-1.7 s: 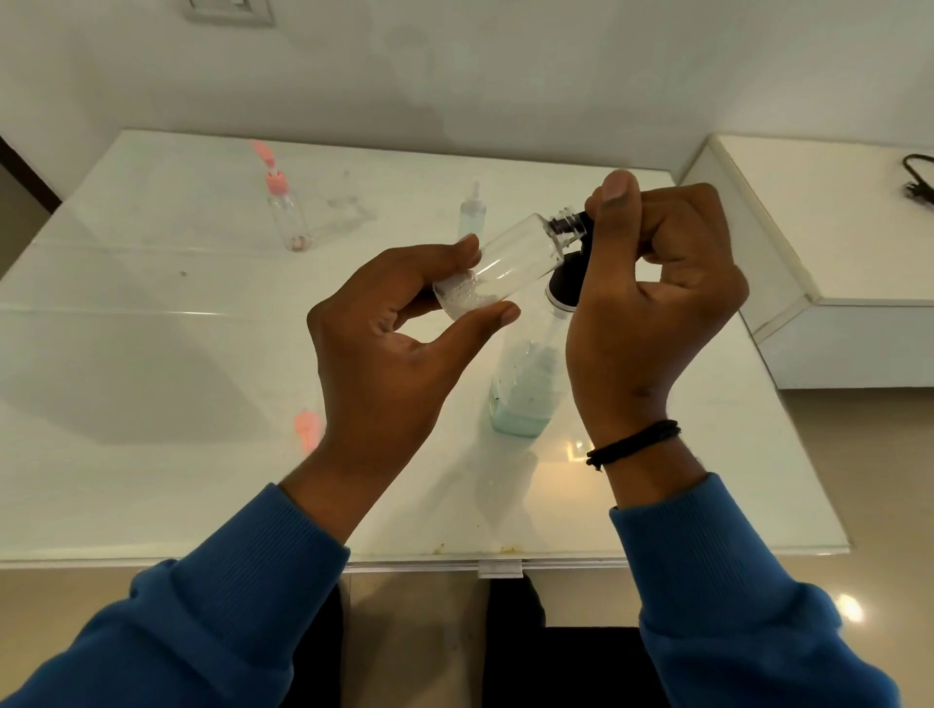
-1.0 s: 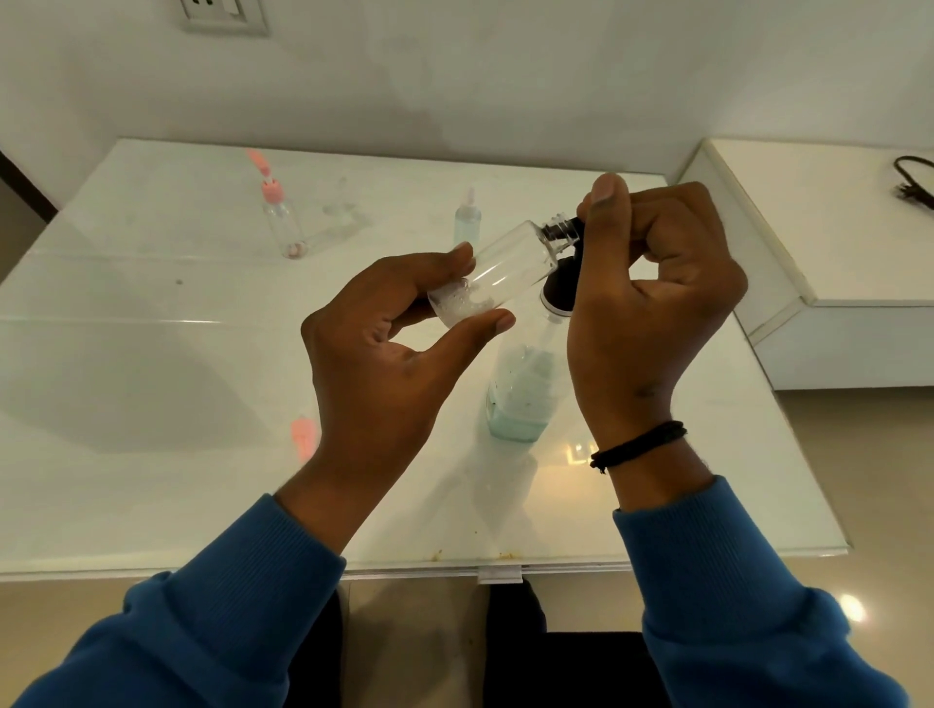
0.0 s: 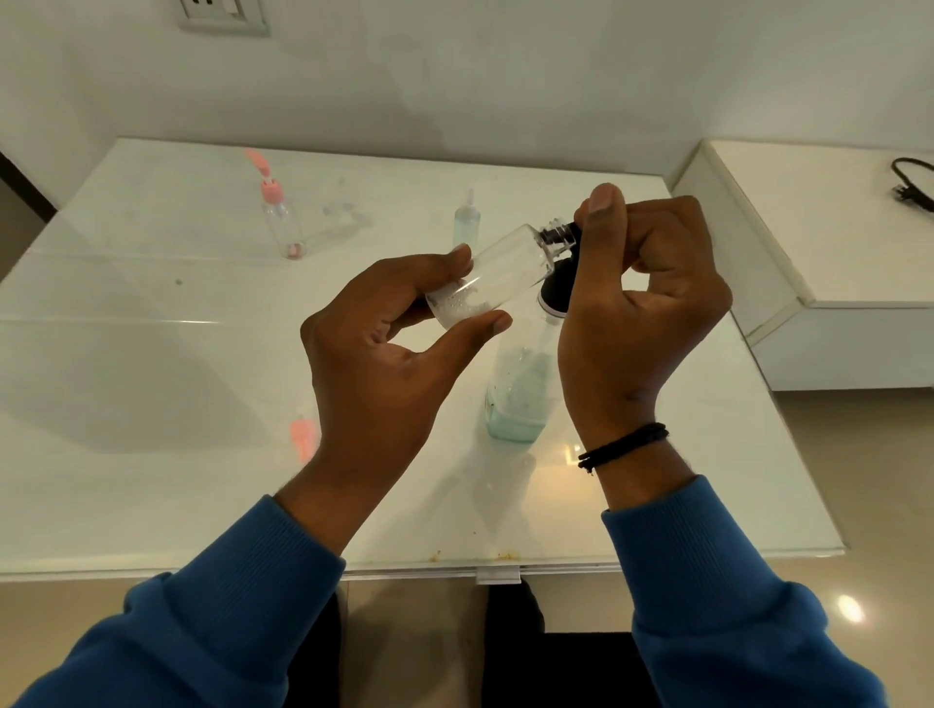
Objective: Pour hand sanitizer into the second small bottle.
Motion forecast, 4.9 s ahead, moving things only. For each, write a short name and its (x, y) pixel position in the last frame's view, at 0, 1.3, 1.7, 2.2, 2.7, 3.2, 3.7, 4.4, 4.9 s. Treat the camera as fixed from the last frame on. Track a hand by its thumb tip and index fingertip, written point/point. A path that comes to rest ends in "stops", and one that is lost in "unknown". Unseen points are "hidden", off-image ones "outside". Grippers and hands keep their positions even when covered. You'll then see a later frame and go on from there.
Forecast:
right hand: (611, 199)/(589, 240) (631, 188)/(597, 242) (626, 189)/(590, 238) (618, 196)/(589, 247) (617, 200)/(588, 250) (621, 191)/(589, 237) (617, 201)/(587, 250) stops

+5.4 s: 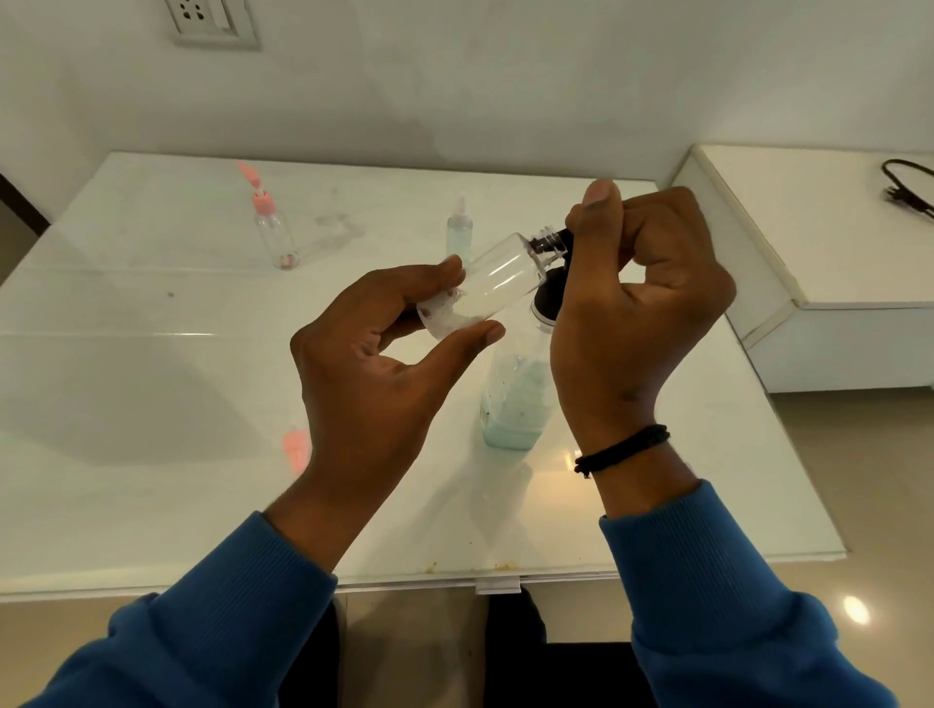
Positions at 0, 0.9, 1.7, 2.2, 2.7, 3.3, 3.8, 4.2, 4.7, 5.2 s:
right hand: (613, 199)/(584, 256) (605, 210)/(575, 257) (598, 211)/(572, 258) (600, 203)/(576, 257) (602, 205)/(575, 244) (611, 200)/(580, 249) (603, 205)/(579, 242) (605, 207)/(576, 254) (605, 207)/(575, 254) (615, 196)/(586, 258)

